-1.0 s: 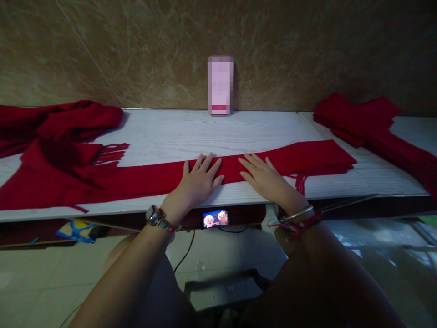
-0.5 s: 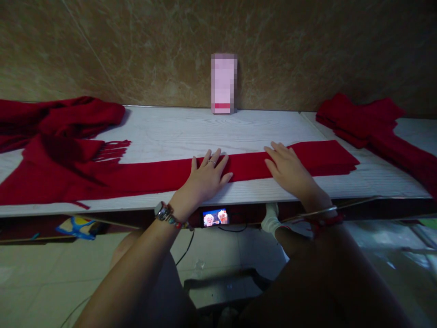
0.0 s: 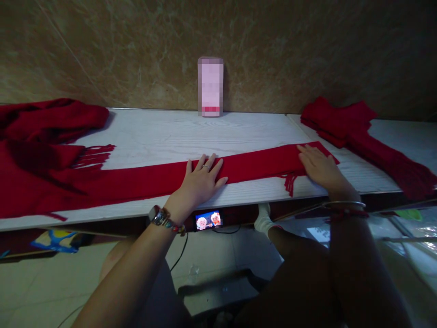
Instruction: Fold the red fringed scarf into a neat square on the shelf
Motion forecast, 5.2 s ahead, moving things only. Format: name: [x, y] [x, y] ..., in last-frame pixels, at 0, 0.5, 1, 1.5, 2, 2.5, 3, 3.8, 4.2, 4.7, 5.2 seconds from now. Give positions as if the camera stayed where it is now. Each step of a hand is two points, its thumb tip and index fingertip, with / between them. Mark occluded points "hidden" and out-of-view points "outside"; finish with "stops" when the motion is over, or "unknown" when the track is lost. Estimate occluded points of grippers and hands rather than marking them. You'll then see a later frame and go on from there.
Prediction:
left hand: [225, 176]/[220, 161] [243, 183]/[239, 164] [241, 185]/[239, 167] [229, 184]/[228, 167] [210, 181]/[207, 164] [202, 173]/[195, 158] [209, 180]/[203, 162] [210, 178]/[203, 161] [221, 173]/[212, 157] [208, 176]/[199, 159] [210, 173]/[200, 159]
right hand: [299, 156]/[295, 148] [265, 167]/[257, 158] [282, 176]/[268, 177] [274, 164]/[263, 168] [228, 173]/[223, 161] [235, 168]/[230, 154] [238, 171]/[235, 158] [256, 169]/[253, 159] [234, 164]/[232, 153] [257, 164]/[252, 152] [246, 165]/[242, 155]

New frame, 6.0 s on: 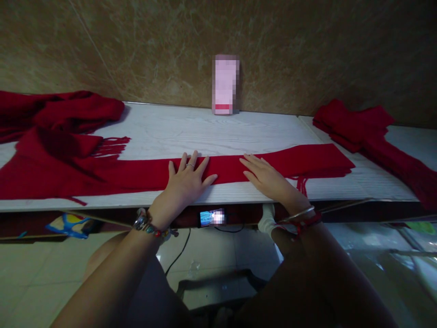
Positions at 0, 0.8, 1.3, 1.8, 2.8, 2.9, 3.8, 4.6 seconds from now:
red fringed scarf: [195, 171] [195, 172] [195, 173] [196, 171] [196, 169] [197, 170] [197, 166] [249, 163]
left hand: [215, 172]/[206, 157] [216, 174]/[207, 157] [207, 175]/[204, 159] [206, 164]/[207, 160] [218, 156]/[219, 154] [218, 156]/[219, 152] [234, 144]/[236, 141] [326, 168]/[324, 141]
right hand: [243, 172]/[235, 160] [232, 175]/[224, 161] [230, 183]/[221, 177] [229, 175]/[214, 173] [224, 169]/[220, 173] [225, 172]/[223, 176] [248, 162]/[240, 164] [358, 148]/[351, 142]

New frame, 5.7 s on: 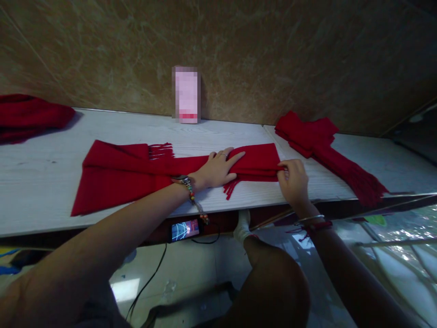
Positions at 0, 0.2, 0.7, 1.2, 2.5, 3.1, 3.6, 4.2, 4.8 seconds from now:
red fringed scarf: [191, 168] [155, 169] [120, 174] [121, 173] [124, 174] [121, 174] [124, 174] [127, 175] [130, 175]
left hand: [235, 173]/[243, 153] [196, 174]/[205, 152] [176, 176]/[187, 157] [178, 176]/[186, 157] [175, 173]/[185, 155] [177, 172]/[195, 160] [180, 176]/[195, 165] [190, 167]/[194, 153] [189, 169]/[194, 154]
right hand: [282, 171]/[276, 168] [248, 169]/[238, 165] [230, 153]/[216, 150] [230, 157]/[217, 157] [214, 165]/[200, 157] [217, 164]/[202, 157] [229, 169]/[211, 158] [210, 150]/[201, 141] [220, 147]/[220, 134]

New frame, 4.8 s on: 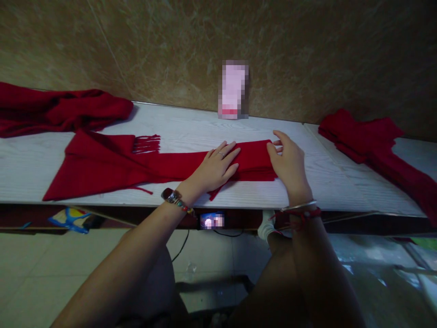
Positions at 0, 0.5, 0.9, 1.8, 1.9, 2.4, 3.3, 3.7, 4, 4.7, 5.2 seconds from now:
red fringed scarf: [182, 166] [183, 166] [185, 167] [184, 167] [185, 166] [185, 167] [189, 167] [190, 166] [189, 166] [204, 166] [219, 166]
left hand: [236, 165]/[239, 151] [238, 167]/[241, 152] [238, 167]/[240, 152] [239, 168]/[241, 153] [239, 169]/[241, 153] [240, 174]/[241, 154] [238, 162]/[242, 153] [239, 167]/[242, 154] [239, 175]/[243, 155] [242, 180]/[247, 160] [246, 184]/[248, 167]
right hand: [269, 145]/[268, 132] [270, 149]/[264, 138] [265, 140]/[264, 132] [262, 154]/[252, 145] [271, 155]/[261, 144] [271, 166]/[258, 159] [280, 162]/[267, 155] [280, 168]/[268, 165] [277, 162]/[266, 155] [283, 164]/[273, 157] [298, 163]/[292, 154]

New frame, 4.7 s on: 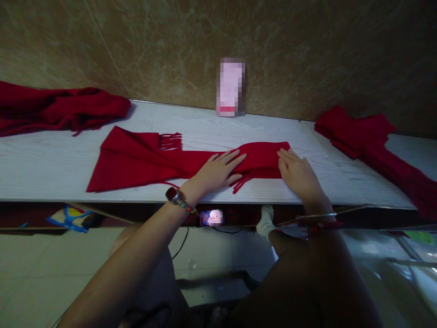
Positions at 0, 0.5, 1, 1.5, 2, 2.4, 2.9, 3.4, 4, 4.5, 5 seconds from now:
red fringed scarf: [203, 163] [218, 163] [225, 162] [224, 162] [223, 155] [223, 159] [224, 155] [223, 159] stops
left hand: [240, 175]/[245, 156] [244, 179]/[247, 164] [245, 180]/[245, 167] [239, 175]/[242, 164] [217, 156]/[231, 150] [226, 168]/[232, 160] [225, 157]/[232, 155] [218, 168]/[234, 164] [245, 186]/[248, 169] stops
right hand: [280, 159]/[271, 154] [295, 159]/[289, 150] [274, 154]/[268, 142] [279, 166]/[272, 153] [270, 170]/[268, 156] [265, 166]/[259, 155] [266, 162]/[256, 154] [263, 168]/[254, 160] [278, 160]/[276, 148] [309, 155]/[301, 144] [286, 150]/[279, 150]

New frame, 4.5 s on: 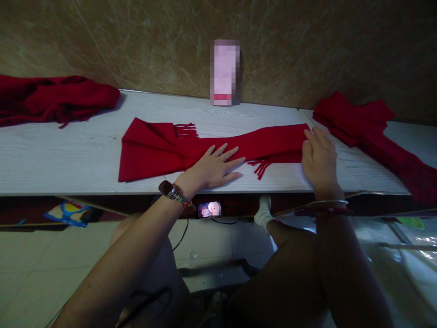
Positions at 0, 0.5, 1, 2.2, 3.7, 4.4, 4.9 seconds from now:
right hand: [306, 142]/[299, 132] [283, 138]/[277, 138] [286, 136]/[287, 134] [269, 145]/[262, 134] [265, 140]/[258, 128] [233, 161]/[225, 149] [240, 142]/[239, 127]

